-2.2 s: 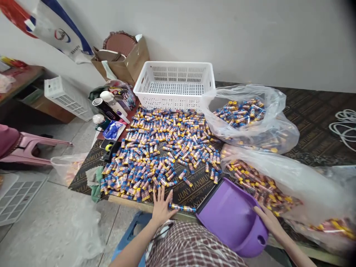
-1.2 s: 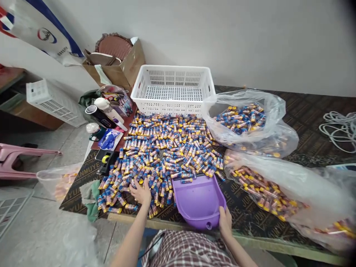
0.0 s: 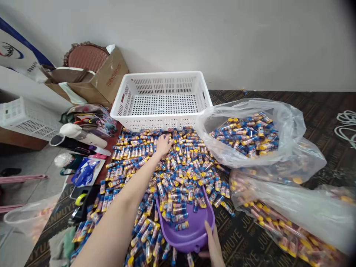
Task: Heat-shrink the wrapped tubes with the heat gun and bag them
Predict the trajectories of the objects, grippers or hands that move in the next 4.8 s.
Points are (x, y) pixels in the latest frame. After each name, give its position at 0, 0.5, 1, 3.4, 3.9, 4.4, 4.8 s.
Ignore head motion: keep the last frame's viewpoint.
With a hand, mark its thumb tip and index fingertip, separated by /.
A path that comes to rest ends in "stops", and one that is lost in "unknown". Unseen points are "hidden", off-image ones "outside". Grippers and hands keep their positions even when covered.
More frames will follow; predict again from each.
purple dustpan: (185, 217) (184, 212) (182, 207) (252, 263) (211, 239) stops
clear plastic bag of blue tubes: (257, 141) (257, 141) (257, 141) hidden (252, 144) (253, 143) (261, 148)
pile of blue and yellow wrapped tubes: (159, 178) (161, 175) (157, 181) (148, 183) stops
left hand: (174, 142)/(172, 138) (187, 153)/(183, 147) (193, 182)/(190, 174) unknown

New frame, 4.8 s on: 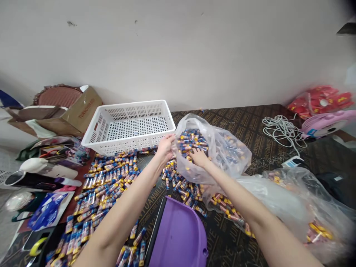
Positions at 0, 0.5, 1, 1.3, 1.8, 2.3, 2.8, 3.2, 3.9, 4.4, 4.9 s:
purple dustpan: (178, 234) (178, 234) (177, 237) (174, 239) outside outside (201, 259) outside (153, 248) (146, 231) (146, 231)
pile of blue and yellow wrapped tubes: (114, 194) (114, 194) (114, 194) (114, 194) (114, 194) (114, 194) (96, 243) (100, 230) (108, 207) (129, 195) (129, 198)
left hand: (176, 137)/(174, 135) (162, 148)/(161, 145) outside/(194, 259) outside/(183, 262) outside outside outside (118, 265)/(105, 259) (157, 248)/(159, 231) (111, 166)/(100, 170) (135, 172)/(131, 169)
right hand: (194, 156)/(191, 152) (210, 151)/(209, 148) (204, 154)/(205, 150) (207, 199)/(204, 191) (189, 222)/(183, 210) (191, 260)/(186, 260) (225, 261)/(226, 238) (220, 238)/(209, 219) (178, 249)/(186, 232) unknown

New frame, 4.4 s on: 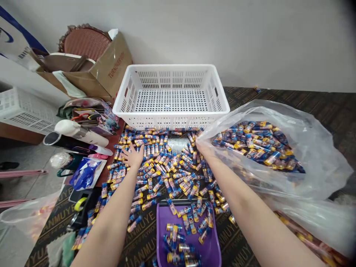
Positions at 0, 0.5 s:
left hand: (142, 143)/(130, 144) (169, 156)/(163, 150)

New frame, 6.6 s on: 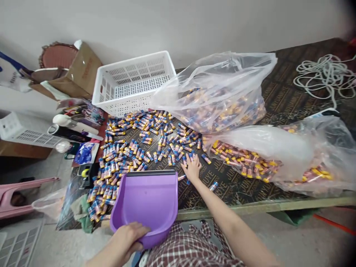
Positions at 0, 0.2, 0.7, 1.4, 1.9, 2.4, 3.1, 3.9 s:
purple dustpan: (146, 206) (150, 216) (173, 196) (181, 192) stops
pile of blue and yellow wrapped tubes: (142, 152) (136, 153) (135, 156) (128, 146) (129, 145) (109, 138) (129, 136) (124, 153)
left hand: (143, 245)/(152, 241) (143, 248)/(150, 248) (169, 223)/(174, 222) (142, 154)/(134, 152) (158, 155)/(156, 149) (146, 156)/(150, 153) (143, 126)/(140, 125) (171, 158)/(172, 155)
right hand: (183, 164)/(188, 155) (186, 162)/(189, 152) (190, 161)/(190, 155) (188, 135)/(191, 130) (170, 164)/(172, 154) (158, 142)/(157, 139) (155, 127)/(158, 122) (174, 181)/(174, 170)

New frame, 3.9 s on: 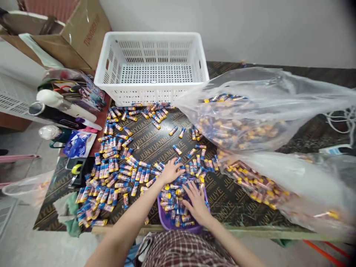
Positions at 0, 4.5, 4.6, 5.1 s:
purple dustpan: (182, 205) hidden (196, 197) (171, 185)
pile of blue and yellow wrapped tubes: (142, 174) (124, 170) (125, 170) (122, 172)
left hand: (184, 170)/(183, 165) (101, 209)/(88, 206) (108, 206)/(96, 202) (135, 188)/(131, 179)

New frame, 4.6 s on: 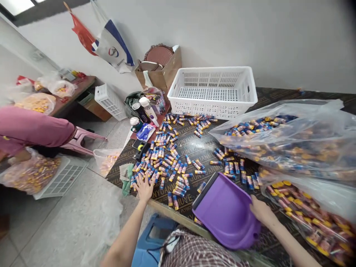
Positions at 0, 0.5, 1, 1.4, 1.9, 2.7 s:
purple dustpan: (227, 210) (200, 189) (198, 189) stops
pile of blue and yellow wrapped tubes: (170, 158) (168, 157) (176, 153) (180, 157) (188, 152) (187, 150)
left hand: (154, 179)/(147, 173) (175, 173)/(173, 166) (167, 139)/(163, 134) (186, 154)/(186, 149) (183, 135)/(184, 134) (186, 129)/(186, 125)
right hand: (250, 201)/(249, 198) (221, 183)/(221, 180) (216, 182)/(220, 183) (214, 181)/(219, 182) (212, 158)/(217, 152) (193, 129)/(197, 128)

